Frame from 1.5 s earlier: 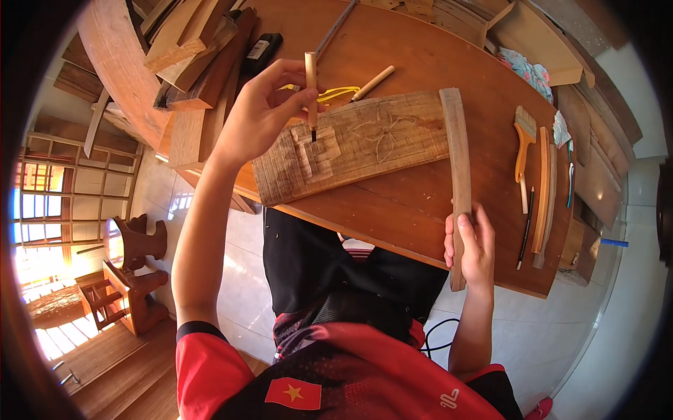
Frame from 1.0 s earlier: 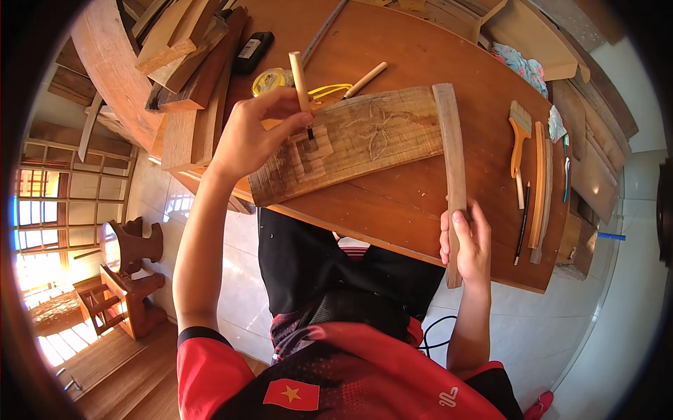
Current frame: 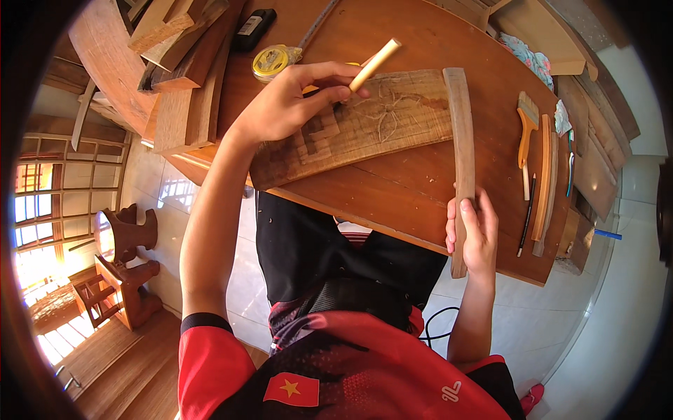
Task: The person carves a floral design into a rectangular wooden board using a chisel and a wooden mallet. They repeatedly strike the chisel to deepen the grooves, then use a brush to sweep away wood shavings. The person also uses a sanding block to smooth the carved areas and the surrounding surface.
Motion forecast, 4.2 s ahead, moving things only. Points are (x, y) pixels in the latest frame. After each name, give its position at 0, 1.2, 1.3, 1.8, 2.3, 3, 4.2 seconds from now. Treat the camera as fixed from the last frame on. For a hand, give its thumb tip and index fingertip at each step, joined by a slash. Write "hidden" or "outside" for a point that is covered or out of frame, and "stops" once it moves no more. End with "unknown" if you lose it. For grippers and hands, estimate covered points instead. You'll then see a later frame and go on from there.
small wooden-handled chisel: (363, 77) (348, 88) (351, 87) (359, 89) (360, 90) (365, 88) (379, 91)
long wooden mallet stick: (464, 168) (448, 170) (451, 171) (458, 158) (454, 161) (473, 154) (481, 152)
left hand: (346, 94)/(365, 78) (334, 101)/(350, 92) (337, 100)/(353, 93) (339, 102)/(356, 92) (343, 102)/(359, 92) (343, 101)/(360, 90) (359, 101)/(372, 92)
right hand: (465, 199)/(456, 188) (452, 203)/(445, 192) (453, 206)/(445, 194) (465, 219)/(457, 194) (464, 211)/(455, 189) (468, 203)/(459, 183) (482, 190)/(469, 171)

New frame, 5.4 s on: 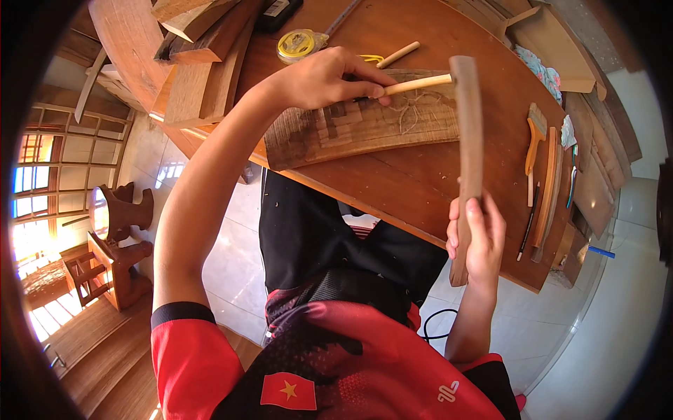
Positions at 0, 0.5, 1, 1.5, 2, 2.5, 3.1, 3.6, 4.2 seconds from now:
small wooden-handled chisel: (404, 87) (401, 86) (397, 88) (397, 84) (395, 87) (356, 53) (300, 61) (357, 71) (368, 72)
long wooden mallet stick: (471, 166) (463, 166) (476, 165) (471, 162) (462, 167) (468, 162) (466, 167) (449, 166) (448, 164)
left hand: (382, 94)/(394, 85) (379, 93)/(390, 85) (375, 94)/(384, 84) (377, 94)/(377, 83) (372, 93)/(372, 85) (348, 79)/(347, 75) (299, 78)/(304, 75) (335, 99)/(328, 84) (342, 99)/(336, 88)
right hand: (475, 197)/(461, 180) (468, 195)/(454, 182) (470, 195)/(459, 177) (470, 191)/(455, 182) (471, 192)/(456, 179) (469, 194)/(456, 177) (468, 196)/(456, 183) (455, 193)/(444, 179) (449, 195)/(438, 177)

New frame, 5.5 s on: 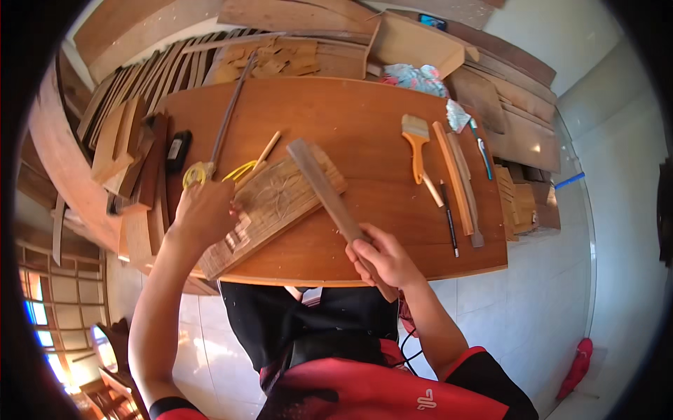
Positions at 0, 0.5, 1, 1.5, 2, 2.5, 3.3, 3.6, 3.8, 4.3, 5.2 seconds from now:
small wooden-handled chisel: (243, 182) (249, 183) (245, 186) (239, 175) (205, 175) (210, 195) (217, 190) (224, 193) (225, 193) (235, 182) (232, 187)
long wooden mallet stick: (343, 218) (341, 218) (342, 219) (342, 216) (351, 213) (349, 214) (341, 218) (342, 218) (342, 219) (334, 201) (307, 203)
left hand: (238, 206)/(231, 200) (247, 212)/(235, 207) (236, 212)/(229, 205) (232, 199)/(226, 195) (214, 186)/(222, 181) (221, 202)/(224, 196) (234, 195)/(222, 196) (239, 200)/(226, 198) (240, 201)/(227, 200) (245, 197)/(231, 193) (241, 199)/(230, 192)
right hand: (355, 242)/(344, 232) (355, 242)/(342, 233) (354, 242)/(342, 232) (357, 240)/(346, 230) (364, 238)/(350, 229) (365, 237)/(350, 229) (356, 244)/(346, 235) (356, 244)/(347, 233) (356, 244)/(347, 233) (354, 249)/(346, 228) (312, 229)/(317, 206)

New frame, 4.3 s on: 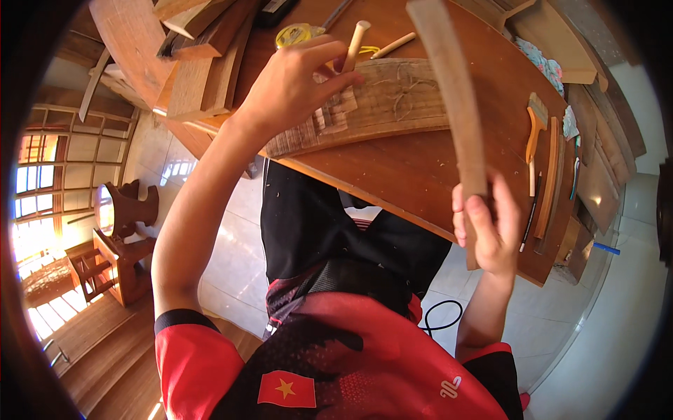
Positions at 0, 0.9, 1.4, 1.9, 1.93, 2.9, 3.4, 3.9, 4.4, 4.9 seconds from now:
small wooden-handled chisel: (351, 57) (349, 60) (349, 59) (354, 62) (355, 62) (345, 62) (317, 71) (305, 57) (316, 61) (316, 59)
long wooden mallet stick: (467, 131) (452, 117) (448, 116) (453, 113) (453, 113) (436, 111) (407, 119) (431, 105) (437, 109) (435, 114)
left hand: (357, 78)/(339, 68) (355, 77)/(342, 65) (353, 77)/(340, 65) (355, 78)/(342, 67) (355, 78)/(342, 67) (348, 81)/(338, 67) (337, 88)/(322, 71) (331, 71)/(323, 62) (337, 78)/(324, 69) (336, 78)/(319, 71)
right hand: (468, 193)/(462, 166) (447, 149)/(456, 127) (447, 153)/(459, 128) (447, 148)/(459, 121) (446, 148)/(458, 121) (428, 135)/(438, 96) (388, 141)/(406, 101) (420, 115)/(420, 100) (428, 123)/(430, 112) (428, 132)/(432, 118)

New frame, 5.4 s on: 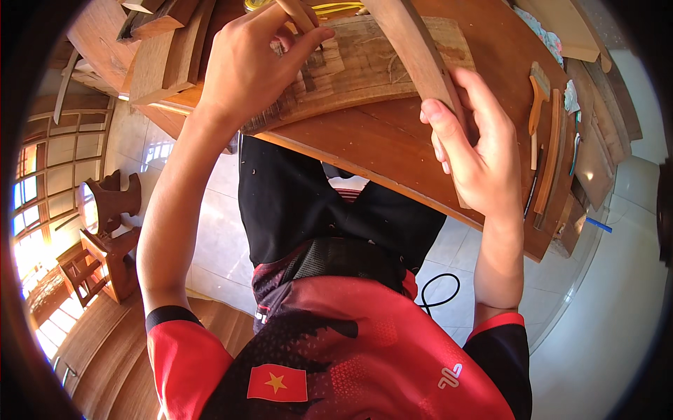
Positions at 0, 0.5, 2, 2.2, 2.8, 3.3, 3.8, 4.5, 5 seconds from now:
small wooden-handled chisel: (300, 17) (315, 17) (237, 22) (241, 23) (241, 32) (242, 34) (254, 35) (255, 37) (256, 44)
long wooden mallet stick: (432, 79) (432, 65) (355, 27) (358, 27) (352, 27) (500, 40) (500, 81) stops
left hand: (324, 36)/(307, 23) (323, 32)/(303, 22) (269, 14)/(268, 23) (274, 16)/(273, 24) (274, 24)/(273, 29) (273, 29)/(271, 32) (280, 32)/(275, 45) (279, 38)/(275, 46) (283, 43)/(280, 50)
right hand: (423, 105)/(431, 85) (418, 82)/(445, 28) (337, 30)/(353, 14) (350, 28)/(353, 14) (362, 43)/(355, 23) (498, 52)/(497, 38) (496, 97)/(514, 86) (495, 102)/(511, 89) (497, 106)/(511, 95)

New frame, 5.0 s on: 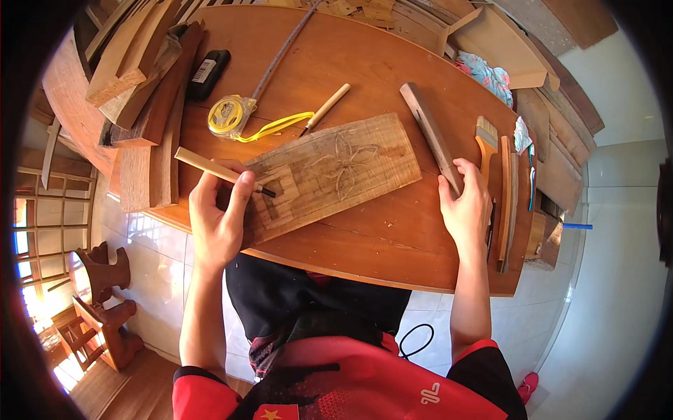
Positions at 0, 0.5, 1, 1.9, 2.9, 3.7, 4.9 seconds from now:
small wooden-handled chisel: (225, 173) (224, 169) (224, 170) (225, 168) (223, 179) (216, 197) (213, 191)
left hand: (247, 173)/(245, 175) (247, 169)/(244, 172) (244, 168)/(242, 174) (245, 166)/(243, 170) (251, 180)/(247, 181) (255, 198)/(244, 194) (243, 190)/(231, 196)
right hand: (445, 178)/(458, 163) (355, 202)/(365, 153) (333, 200)/(351, 145) (361, 218)/(372, 176) (380, 204)/(393, 160) (314, 242)/(319, 178) (370, 189)/(374, 155)

